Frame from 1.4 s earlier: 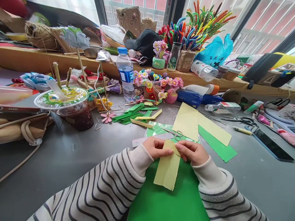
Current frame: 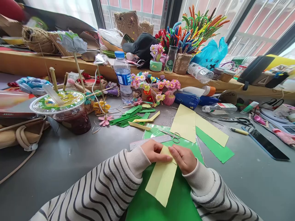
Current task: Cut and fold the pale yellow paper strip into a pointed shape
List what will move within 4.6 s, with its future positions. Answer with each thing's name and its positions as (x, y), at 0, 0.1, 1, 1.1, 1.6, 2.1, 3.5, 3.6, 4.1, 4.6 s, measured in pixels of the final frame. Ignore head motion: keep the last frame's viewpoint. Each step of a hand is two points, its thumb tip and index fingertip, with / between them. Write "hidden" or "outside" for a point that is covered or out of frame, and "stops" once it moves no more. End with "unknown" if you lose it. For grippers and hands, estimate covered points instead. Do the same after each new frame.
pale yellow creased paper strip: (163, 176) (163, 175) (162, 166) (159, 159) (159, 160) (160, 167) (163, 130) (164, 131) (167, 134) (165, 130)
left hand: (173, 159)/(167, 160) (173, 159)/(169, 160) (171, 149)/(168, 150) (169, 144)/(167, 147) (170, 146)/(167, 148) (172, 151)/(169, 155) (170, 146)/(168, 146) (170, 148)/(169, 149) (171, 149)/(169, 150) (167, 139)/(164, 146)
right hand: (170, 148)/(178, 159) (170, 148)/(177, 159) (171, 147)/(176, 158) (176, 143)/(179, 155) (177, 147)/(181, 157) (171, 145)/(174, 150) (170, 140)/(168, 144) (170, 140)/(167, 144) (171, 142)/(173, 151) (181, 142)/(175, 133)

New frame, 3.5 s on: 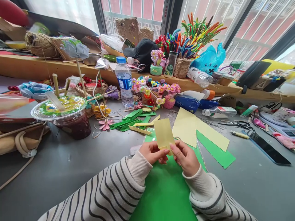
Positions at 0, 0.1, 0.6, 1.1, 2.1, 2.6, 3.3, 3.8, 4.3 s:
pale yellow creased paper strip: (164, 134) (165, 136) (168, 139) (166, 135) (168, 137) (171, 136) (169, 135) stops
left hand: (172, 152)/(170, 152) (172, 153)/(170, 154) (172, 154)/(171, 156) (168, 144)/(165, 152) (171, 150)/(167, 157) (173, 154)/(168, 156) stops
right hand: (171, 145)/(170, 149) (172, 145)/(168, 149) (173, 147)/(174, 156) (183, 147)/(177, 138) (174, 149)/(174, 146) (174, 149)/(175, 150) (173, 148)/(173, 156) stops

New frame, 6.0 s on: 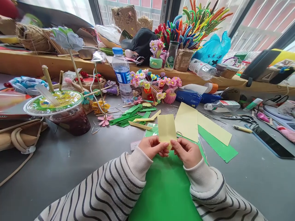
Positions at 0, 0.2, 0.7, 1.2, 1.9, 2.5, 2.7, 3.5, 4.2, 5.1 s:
pale yellow creased paper strip: (167, 130) (167, 130) (165, 127) (162, 128) (157, 132) (157, 131) (157, 132) (154, 131) (158, 134) (157, 133)
left hand: (170, 144)/(168, 147) (170, 144)/(167, 148) (169, 140)/(166, 144) (168, 139)/(166, 142) (169, 140)/(165, 147) (170, 142)/(167, 150) (169, 141)/(166, 151) (167, 139)/(164, 146) (168, 142)/(164, 154) (167, 139)/(162, 151)
right hand: (172, 141)/(174, 150) (172, 140)/(173, 149) (167, 144)/(168, 151) (167, 146)/(169, 153) (169, 143)/(168, 153) (169, 145)/(170, 154) (167, 146)/(171, 154) (167, 147)/(166, 151) (166, 148)/(167, 154) (170, 146)/(165, 152)

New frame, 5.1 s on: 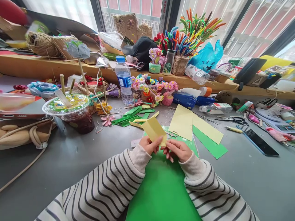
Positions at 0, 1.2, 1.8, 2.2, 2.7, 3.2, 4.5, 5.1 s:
pale yellow creased paper strip: (155, 131) (169, 130) (167, 131) (168, 130) (168, 130) (167, 130) (168, 130) (170, 130)
left hand: (164, 137)/(160, 148) (171, 147)/(166, 148) (170, 146)/(168, 148) (170, 146)/(168, 148) (171, 147)/(169, 149) (171, 147)/(170, 150) (171, 147)/(169, 150) (168, 140)/(167, 148)
right hand: (167, 143)/(163, 149) (168, 140)/(174, 148) (169, 140)/(175, 147) (168, 140)/(174, 147) (169, 140)/(174, 147) (169, 139)/(172, 146) (168, 140)/(169, 144) (169, 138)/(170, 143)

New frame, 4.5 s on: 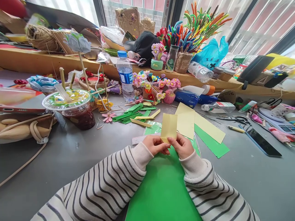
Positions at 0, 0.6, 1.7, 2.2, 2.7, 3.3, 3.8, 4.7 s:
pale yellow creased paper strip: (169, 128) (172, 128) (171, 130) (166, 139) (168, 147) (168, 151) (166, 151) (165, 153)
left hand: (173, 145)/(170, 148) (170, 138)/(168, 146) (172, 145)/(168, 148) (167, 138)/(163, 139) (169, 140)/(166, 140) (166, 135)/(166, 137) stops
right hand: (169, 138)/(170, 142) (170, 136)/(171, 141) (176, 134)/(177, 146) (169, 141)/(171, 149) (173, 137)/(171, 135) (173, 140)/(169, 135) (172, 144)/(165, 140) (171, 141)/(167, 138)

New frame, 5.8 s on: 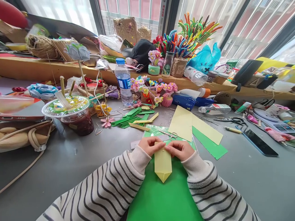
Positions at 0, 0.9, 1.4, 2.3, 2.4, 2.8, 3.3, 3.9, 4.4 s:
pale yellow creased paper strip: (163, 163) (164, 157) (163, 156) (164, 157) (165, 157) (164, 162) (169, 128) (161, 130) (163, 131)
left hand: (167, 143)/(164, 147) (165, 140)/(163, 142) (167, 143)/(163, 143) (169, 145)/(158, 138) (168, 144)/(158, 137) (172, 154)/(166, 140) (166, 139)/(163, 137) (164, 138)/(162, 139) (162, 137)/(162, 135)
right hand: (166, 147)/(167, 152) (170, 148)/(167, 149) (170, 144)/(169, 146) (169, 143)/(172, 150) (171, 142)/(174, 148) (167, 145)/(169, 149) (173, 137)/(173, 137) (169, 139)/(169, 145) (173, 144)/(167, 138)

